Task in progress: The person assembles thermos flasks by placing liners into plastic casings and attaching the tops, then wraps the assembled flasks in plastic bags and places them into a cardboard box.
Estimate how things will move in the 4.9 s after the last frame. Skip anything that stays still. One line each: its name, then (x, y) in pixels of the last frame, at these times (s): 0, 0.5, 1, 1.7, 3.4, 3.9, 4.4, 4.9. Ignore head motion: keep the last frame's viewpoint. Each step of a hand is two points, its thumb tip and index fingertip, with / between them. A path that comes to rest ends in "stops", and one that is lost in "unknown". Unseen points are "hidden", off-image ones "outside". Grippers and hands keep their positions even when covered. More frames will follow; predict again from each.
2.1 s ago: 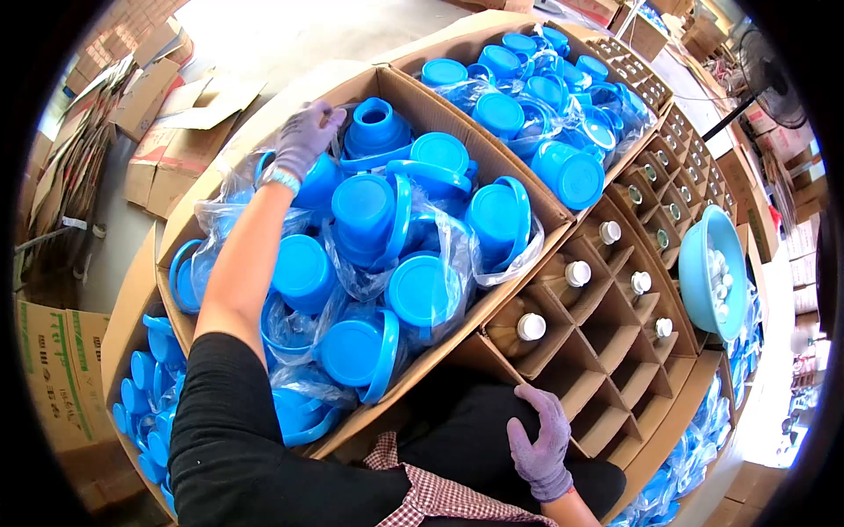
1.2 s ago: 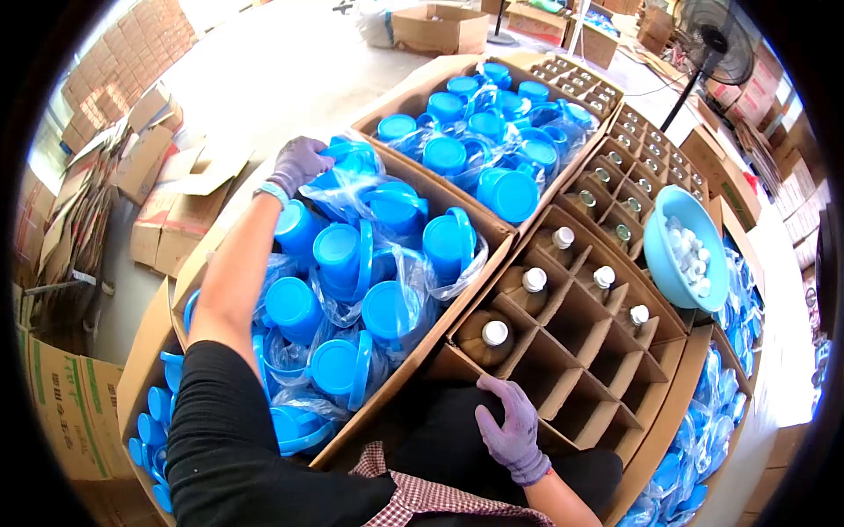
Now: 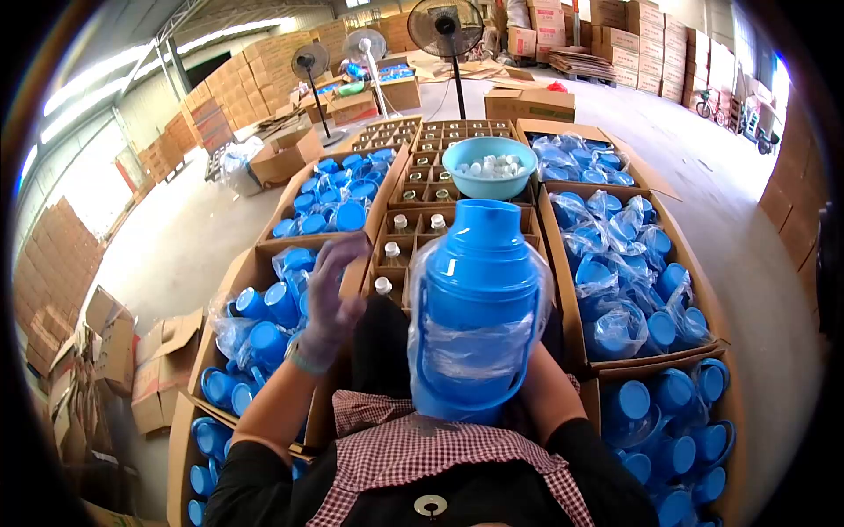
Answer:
blue thermos casing in plastic bag: (475, 345) (435, 336) (456, 321) (449, 312) (443, 292) (443, 292) (443, 292) (437, 298)
blue thermos shoulder top: (484, 244) (418, 248) (445, 248) (436, 220) (362, 205) (355, 207) (432, 226) (427, 231)
silver glass liner with white stopper: (478, 229) (478, 229) (478, 229) (478, 229) (459, 167) (458, 258) hidden hidden
left hand: (366, 307)/(366, 251) (378, 247)/(405, 251) (386, 266)/(413, 243) (383, 242)/(407, 243) (317, 192)/(371, 182) (327, 199)/(368, 192) (421, 201)/(455, 215) (419, 227)/(433, 232)
right hand: (481, 270)/(471, 262) (509, 360)/(494, 353) (478, 258)/(477, 256) (493, 239)/(483, 239) (453, 66)/(448, 65) (427, 196)/(433, 194) (464, 199)/(466, 193) (428, 222)/(434, 206)

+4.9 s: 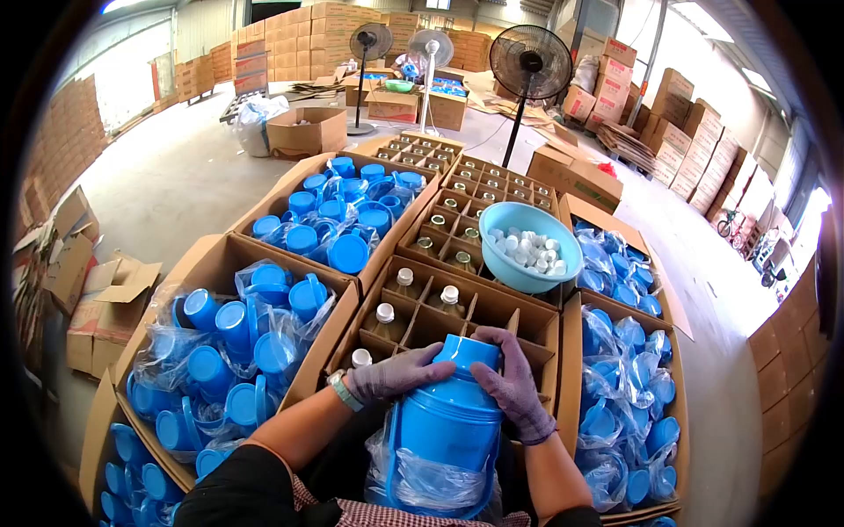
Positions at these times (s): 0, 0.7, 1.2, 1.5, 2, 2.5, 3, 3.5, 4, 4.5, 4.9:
blue thermos casing in plastic bag: (440, 457) (433, 453) (444, 465) (431, 471) (427, 512) outside outside outside (435, 526) (450, 523) outside
blue thermos shoulder top: (460, 377) (468, 376) (481, 377) (487, 374) (469, 448) (443, 521) outside (473, 507) (506, 489) (510, 478) outside
left hand: (452, 368)/(457, 351) (420, 365)/(435, 370) (460, 429)/(456, 394) (433, 349)/(434, 352) (438, 443)/(425, 366) outside/(445, 460) outside/(438, 471) outside/(428, 457) outside/(454, 471) (455, 506)/(442, 442) (370, 526)/(438, 462)
right hand: (470, 372)/(480, 338) (471, 429)/(483, 400) (514, 399)/(502, 402) (406, 410)/(409, 393) (484, 466)/(483, 421) outside outside/(466, 484) (480, 517)/(475, 447) (512, 456)/(519, 424) (515, 454)/(524, 422) outside

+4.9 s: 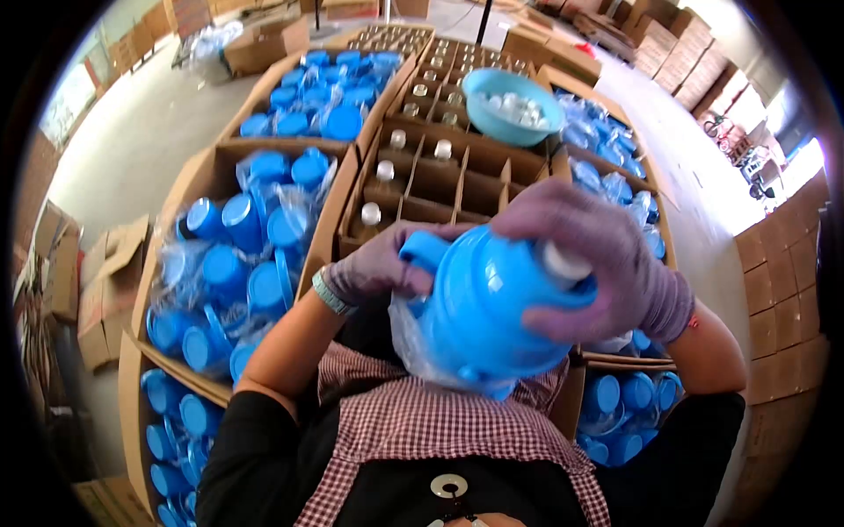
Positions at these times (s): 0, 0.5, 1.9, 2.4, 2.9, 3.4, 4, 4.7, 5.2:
blue thermos casing in plastic bag: (446, 340) (474, 318) (459, 293) (455, 264) (430, 294) (467, 343) (478, 413) (315, 388) (199, 166)
blue thermos shoulder top: (512, 292) (513, 241) (398, 201) (308, 166) (352, 204) (463, 363) (508, 419) (355, 360) (145, 202)
silver glass liner with white stopper: (564, 261) (541, 196) (366, 161) (346, 161) (323, 161) (472, 385) (531, 433) (332, 353) (110, 222)
left hand: (430, 298)/(473, 242) (410, 278)/(411, 213) (307, 267)/(365, 221) (290, 253)/(345, 231) (279, 271)/(337, 244) (382, 375)/(413, 304) (436, 364)/(450, 290) (355, 395)/(385, 353) (171, 224)/(186, 189)
right hand: (532, 320)/(505, 233) (596, 288)/(615, 186) (513, 270)/(493, 252) (514, 287)/(493, 271) (547, 308)/(544, 296) (525, 348)/(504, 307) (499, 487)/(546, 380) (328, 423)/(257, 347) (247, 123)/(221, 95)

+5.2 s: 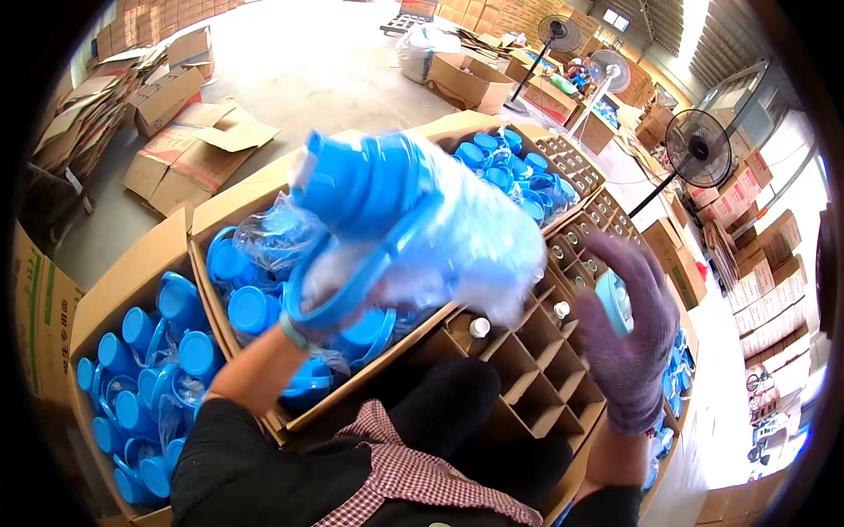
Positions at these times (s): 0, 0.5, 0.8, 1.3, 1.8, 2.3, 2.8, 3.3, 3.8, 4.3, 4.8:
blue thermos casing in plastic bag: (448, 224) (386, 168) (379, 203) (382, 196) stops
blue thermos shoulder top: (350, 182) (394, 125) (381, 187) stops
silver glass liner with white stopper: (303, 169) (400, 106) (386, 177) (390, 177) hidden hidden hidden hidden hidden hidden hidden
blue thermos cup cap: (474, 268) (474, 268) (474, 268) (438, 208) (394, 172) (384, 176) stops
blue thermos casing in plastic bag: (418, 237) (418, 237) (418, 237) (418, 237) (418, 237) (418, 237) (444, 208) (615, 314) (513, 469) (498, 447) (500, 458)
blue thermos shoulder top: hidden (427, 220) (427, 220) (427, 220) (427, 220) (427, 220) (460, 199) (687, 317) (566, 433) (544, 394) (568, 405)
left hand: (382, 257)/(405, 219) (396, 160)/(387, 163) (392, 192)/(386, 201) (439, 227)/(432, 198) (391, 188)/(392, 153) (421, 213)/(411, 202) (455, 200)/(443, 189) (693, 280)/(686, 208) (605, 457)/(630, 460) (486, 522)/(502, 524) (553, 418)/(553, 371)
right hand: (577, 297)/(583, 249) (545, 368)/(548, 353) (526, 363)/(529, 345) (504, 368)/(500, 354) (506, 371)/(500, 363) (507, 371)/(499, 366) (511, 389)/(508, 379) (582, 422)/(581, 403) (509, 505)/(550, 465) (600, 462)/(616, 423) (583, 445)/(577, 415)

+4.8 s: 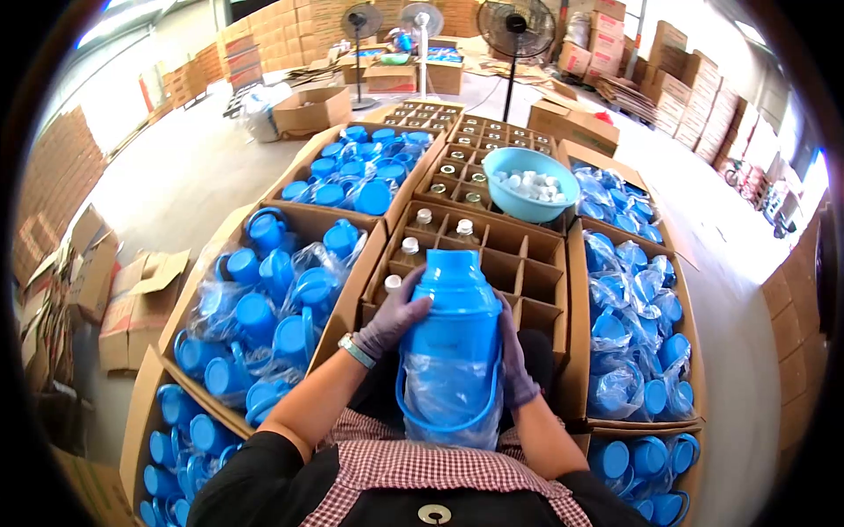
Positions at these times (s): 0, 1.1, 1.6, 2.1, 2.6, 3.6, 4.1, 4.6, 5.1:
blue thermos casing in plastic bag: (451, 372) (467, 336) (459, 331) (463, 336) (463, 334) (467, 346) (459, 346) stops
blue thermos shoulder top: (454, 283) (470, 258) (468, 251) (469, 252) (469, 250) (480, 252) (351, 225) (333, 258) (389, 219)
silver glass liner with white stopper: (393, 287) (393, 287) (393, 287) (393, 287) (393, 287) (393, 287) (393, 287) (406, 259) (487, 164)
left hand: (428, 297)/(426, 266) (422, 291)/(457, 286) (422, 271)/(445, 261) (422, 281)/(452, 267) (427, 269)/(447, 261) (474, 258)/(462, 226) (316, 217)/(347, 212) (291, 249)/(336, 242) (346, 187)/(401, 199)
right hand: (501, 309)/(485, 290) (520, 286)/(501, 285) (518, 281)/(504, 269) (516, 279)/(498, 278) (514, 277)/(499, 268) (523, 263)/(501, 262) (407, 239)/(395, 225) (411, 255)/(401, 228) (508, 77)/(507, 66)

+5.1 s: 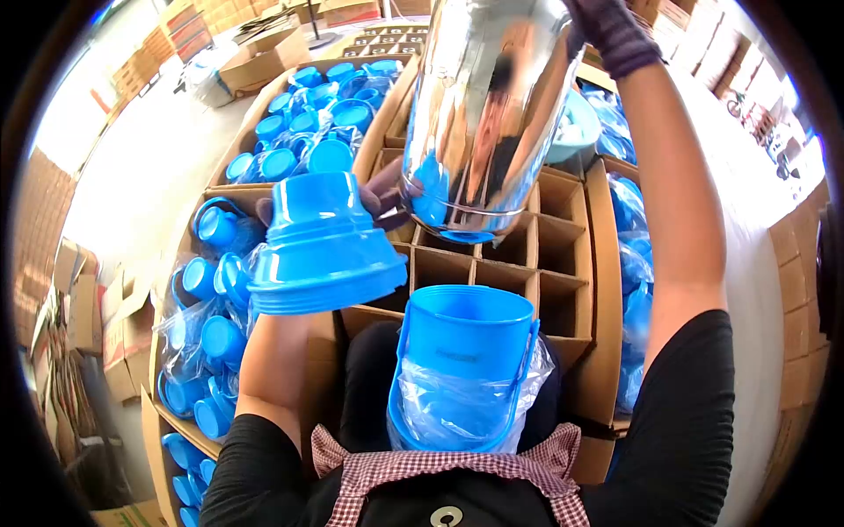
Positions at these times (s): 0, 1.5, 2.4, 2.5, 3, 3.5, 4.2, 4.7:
blue thermos casing in plastic bag: (464, 369) (463, 382) (439, 385) (455, 378) (463, 445) (477, 474) (410, 482) (411, 488)
blue thermos shoulder top: (323, 246) (478, 269) (471, 263) (488, 273) (534, 414) (536, 505) outside outside
left hand: (249, 199)/(342, 195) (462, 232)/(484, 235) (448, 271)/(472, 279) (468, 275)/(492, 282) (450, 464)/(439, 346) (459, 520)/(472, 426) (348, 519)/(421, 405) (353, 518)/(426, 413)
right hand: outside (487, 242)/(489, 199) (434, 375)/(447, 291) (468, 347)/(463, 271) (497, 402)/(542, 304) (539, 507)/(563, 447) outside outside

